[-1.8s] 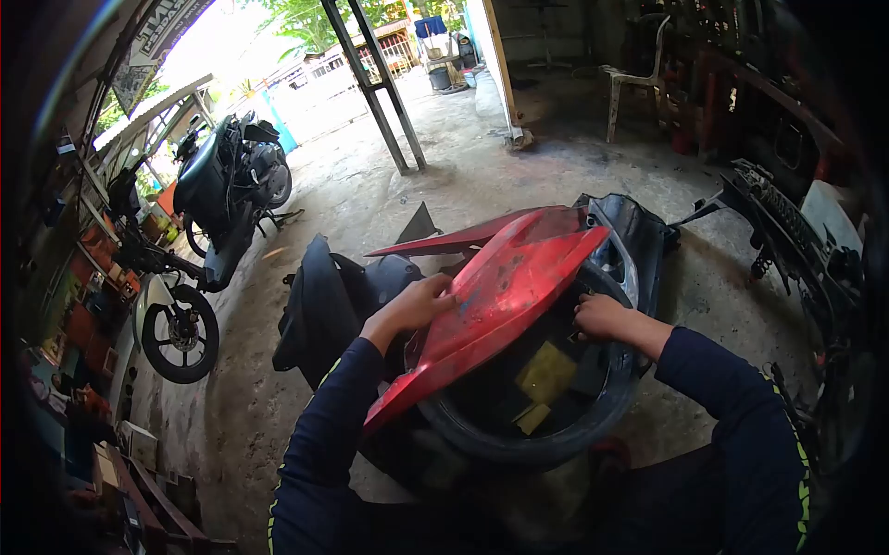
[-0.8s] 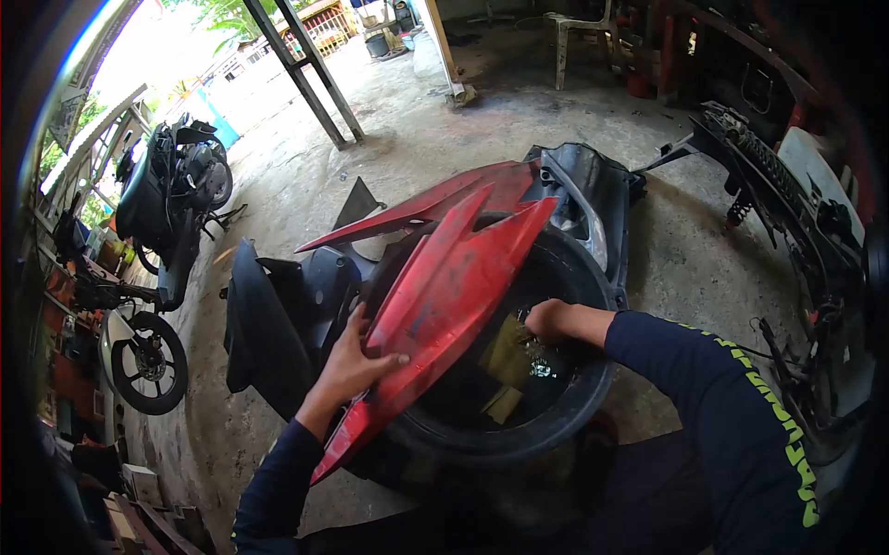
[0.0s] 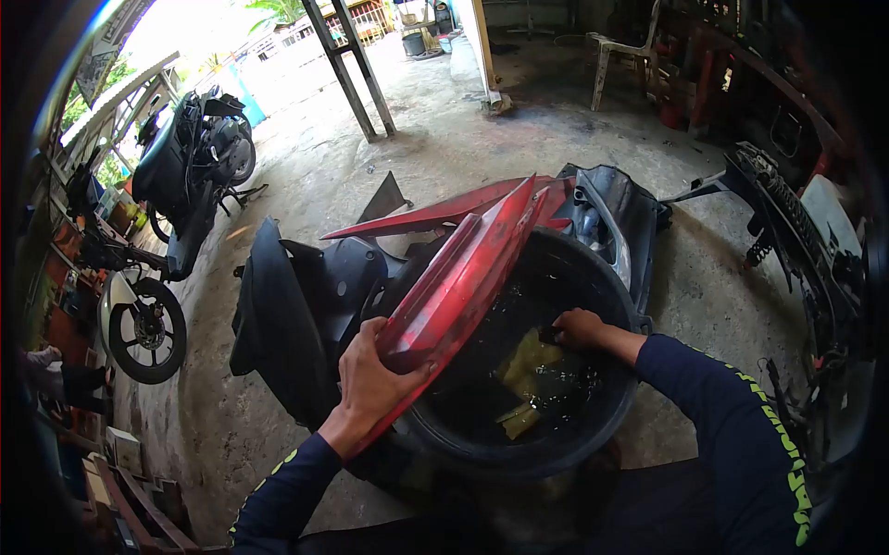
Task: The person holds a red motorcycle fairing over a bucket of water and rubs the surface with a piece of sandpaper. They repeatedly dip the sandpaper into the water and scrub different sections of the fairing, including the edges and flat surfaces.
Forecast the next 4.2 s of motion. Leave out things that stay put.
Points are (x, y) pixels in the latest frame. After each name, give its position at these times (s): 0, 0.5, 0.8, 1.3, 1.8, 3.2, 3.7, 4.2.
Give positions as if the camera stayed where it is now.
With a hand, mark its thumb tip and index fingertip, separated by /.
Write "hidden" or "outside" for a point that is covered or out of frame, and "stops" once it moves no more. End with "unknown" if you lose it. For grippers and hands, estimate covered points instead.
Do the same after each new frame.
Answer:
red motorcycle fairing: (451, 302) (460, 312) (458, 325) (476, 348) (479, 344) (494, 339) stops
folded piece of sandpaper: (550, 334) (543, 323) (521, 273) (535, 248) (514, 277) (549, 211) (525, 256) (531, 230)
left hand: (429, 360)/(383, 318) (449, 342)/(409, 306) (445, 346)/(419, 321) (475, 363)/(444, 343) (476, 367)/(444, 344) (475, 378)/(440, 357) (474, 379)/(442, 347) (476, 382)/(445, 344)
right hand: (555, 338)/(550, 325) (549, 330)/(546, 318) (537, 278)/(527, 259) (506, 298)/(485, 276) (497, 325)/(475, 298) (529, 236)/(518, 212) (513, 294)/(493, 274) (517, 262)/(500, 244)

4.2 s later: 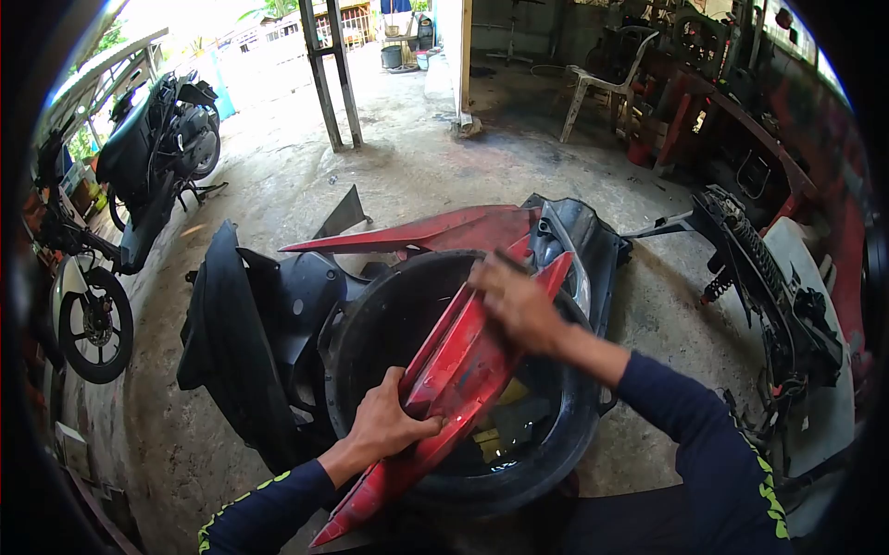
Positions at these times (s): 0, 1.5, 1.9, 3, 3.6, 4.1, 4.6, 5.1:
red motorcycle fairing: (457, 377) (459, 373) (459, 374) (449, 364) (457, 359) stops
folded piece of sandpaper: (506, 264) (510, 271) (564, 219) (480, 301) (502, 244) (480, 306) (492, 251) (485, 300)
left hand: (442, 417)/(408, 376) (441, 415)/(410, 375) (442, 418)/(409, 372) (439, 393)/(395, 339) (446, 396)/(419, 342) (440, 392)/(417, 338) stops
right hand: (488, 296)/(472, 276) (487, 309)/(473, 284) (578, 207)/(554, 207) (460, 357)/(447, 323) (492, 256)/(487, 233) (463, 347)/(452, 325) (478, 276)/(474, 254) (475, 328)/(462, 305)

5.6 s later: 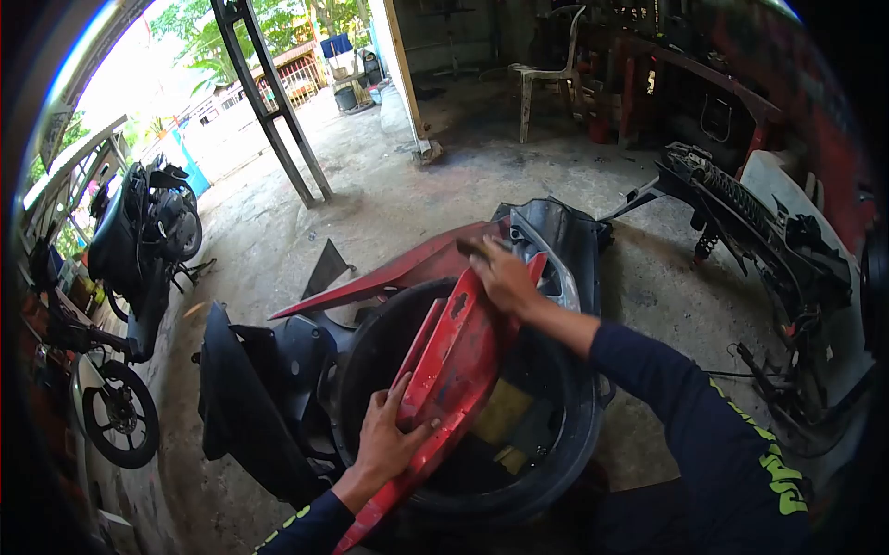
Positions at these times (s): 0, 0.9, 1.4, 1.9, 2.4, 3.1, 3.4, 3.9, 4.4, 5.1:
red motorcycle fairing: (451, 380) (436, 392) (428, 394) (434, 395) (432, 395) (435, 390) (434, 387) (435, 390) (430, 388) (439, 392)
folded piece of sandpaper: (472, 248) (450, 299) (427, 328) (447, 288) (432, 346) (490, 275) (476, 306) (427, 355) (446, 293) (451, 291)
right hand: (473, 254)/(471, 239) (450, 328)/(435, 307) (427, 361)/(411, 338) (449, 307)/(440, 284) (427, 379)/(412, 357) (466, 306)/(448, 278) (475, 341)/(443, 304) (435, 393)/(409, 372) (442, 326)/(432, 306) (444, 309)/(440, 292)

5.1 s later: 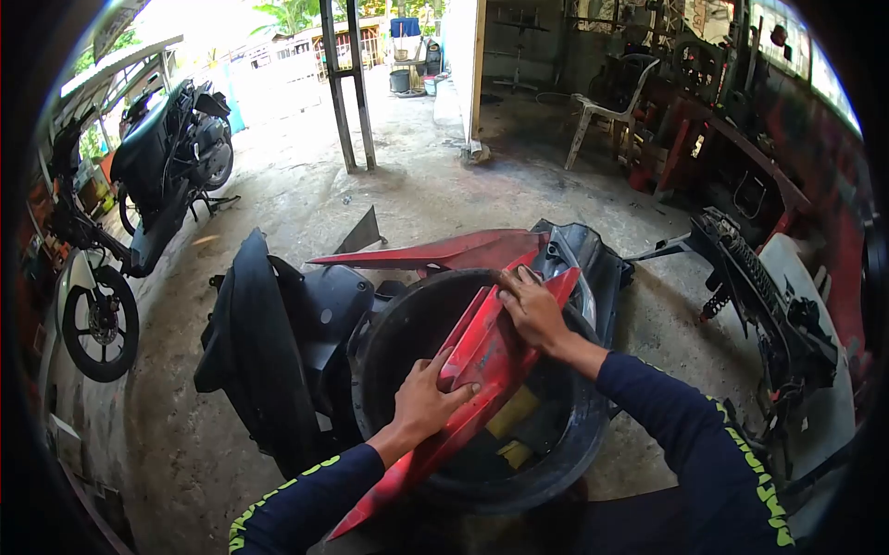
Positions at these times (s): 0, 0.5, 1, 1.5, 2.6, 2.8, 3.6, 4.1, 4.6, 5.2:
folded piece of sandpaper: (511, 279) (494, 310) (482, 314) (502, 274) (485, 314) (502, 277) (503, 307) (541, 245) hidden hidden
right hand: (502, 294)/(500, 278) (487, 327)/(481, 303) (476, 329)/(472, 304) (498, 285)/(494, 262) (489, 335)/(477, 309) (501, 288)/(499, 266) (503, 334)/(492, 307) (539, 261)/(538, 236) (535, 329)/(513, 272) (543, 310)/(518, 259)

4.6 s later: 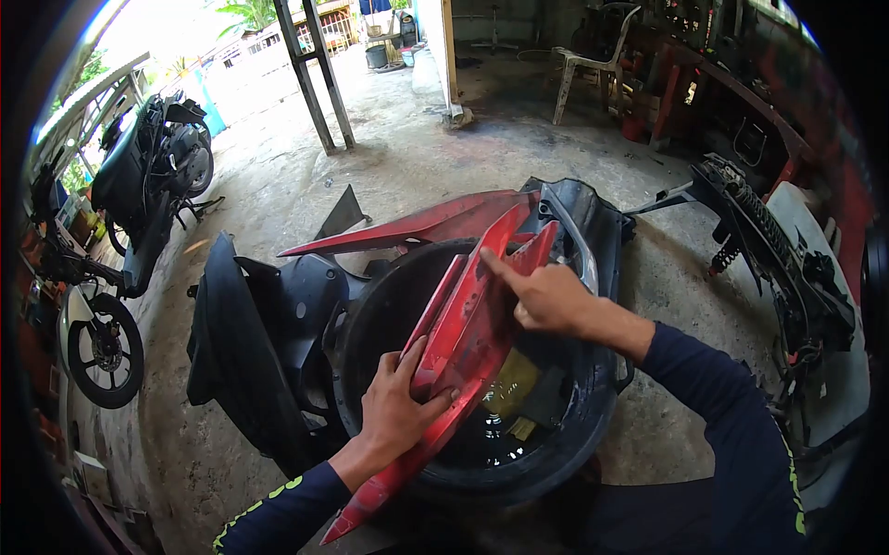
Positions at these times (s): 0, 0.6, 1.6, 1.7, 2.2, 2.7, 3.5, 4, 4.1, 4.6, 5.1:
red motorcycle fairing: (461, 358) (454, 360) (455, 365) (451, 365) (452, 360) (453, 358) (434, 379) (432, 376) (434, 376) (440, 371) (434, 368)
folded piece of sandpaper: hidden hidden (485, 239) (460, 288) (478, 241) (471, 272) (458, 265) (464, 267) (444, 308) (450, 295) (448, 286)
left hand: (452, 391)/(418, 334) (451, 392)/(417, 332) (455, 400)/(422, 340) (453, 396)/(420, 337) (448, 394)/(418, 334) (451, 398)/(418, 336) (450, 360)/(426, 311) (450, 358)/(424, 310) (451, 361)/(428, 310) (449, 361)/(425, 309) (444, 355)/(421, 306)
right hand: (523, 302)/(489, 241) (531, 279)/(496, 225) (489, 257)/(474, 237) (465, 320)/(443, 298) (477, 263)/(460, 247) (468, 304)/(452, 284) (456, 284)/(442, 261) (456, 295)/(442, 270) (437, 351)/(416, 325) (446, 329)/(426, 300) (447, 317)/(426, 291)

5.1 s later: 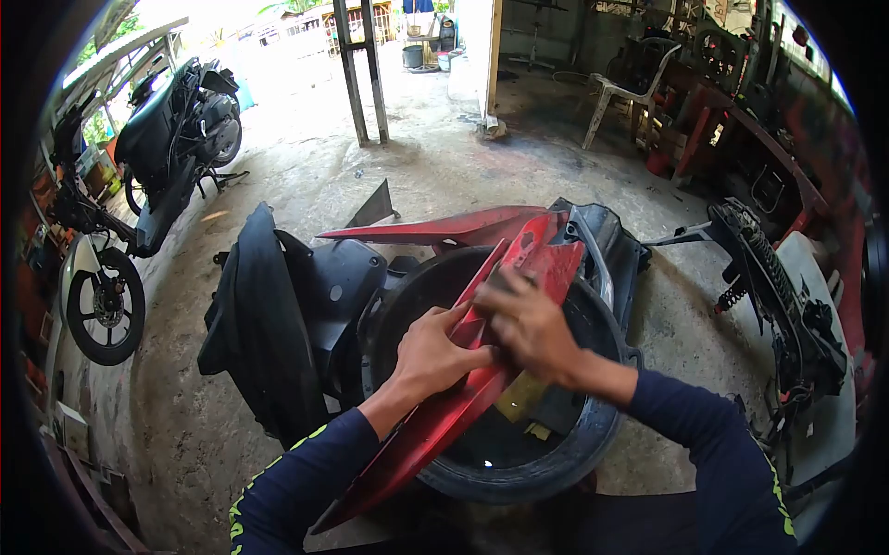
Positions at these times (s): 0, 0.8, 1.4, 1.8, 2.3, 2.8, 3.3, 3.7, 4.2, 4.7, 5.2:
red motorcycle fairing: (474, 364) (487, 354) (490, 346) (482, 353) (489, 354) (494, 355) stops
folded piece of sandpaper: (503, 287) (487, 320) (493, 291) (478, 312) (496, 299) (521, 238) (530, 286) (551, 240) (538, 278) (534, 262) (541, 239)
left hand: (488, 351)/(466, 303) (486, 367)/(469, 322) (484, 368)/(464, 327) (481, 367)/(464, 331) (476, 379)/(458, 341) (478, 391)/(459, 330) (477, 397)/(459, 333) (478, 395)/(460, 331) stops
right hand: (498, 315)/(481, 289) (480, 359)/(464, 336) (486, 322)/(478, 297) (478, 343)/(464, 320) (491, 328)/(478, 304) (525, 249)/(521, 233) (516, 324)/(510, 295) (546, 264)/(540, 237) (526, 310)/(521, 282) (528, 286)/(520, 260) (546, 249)/(539, 230)

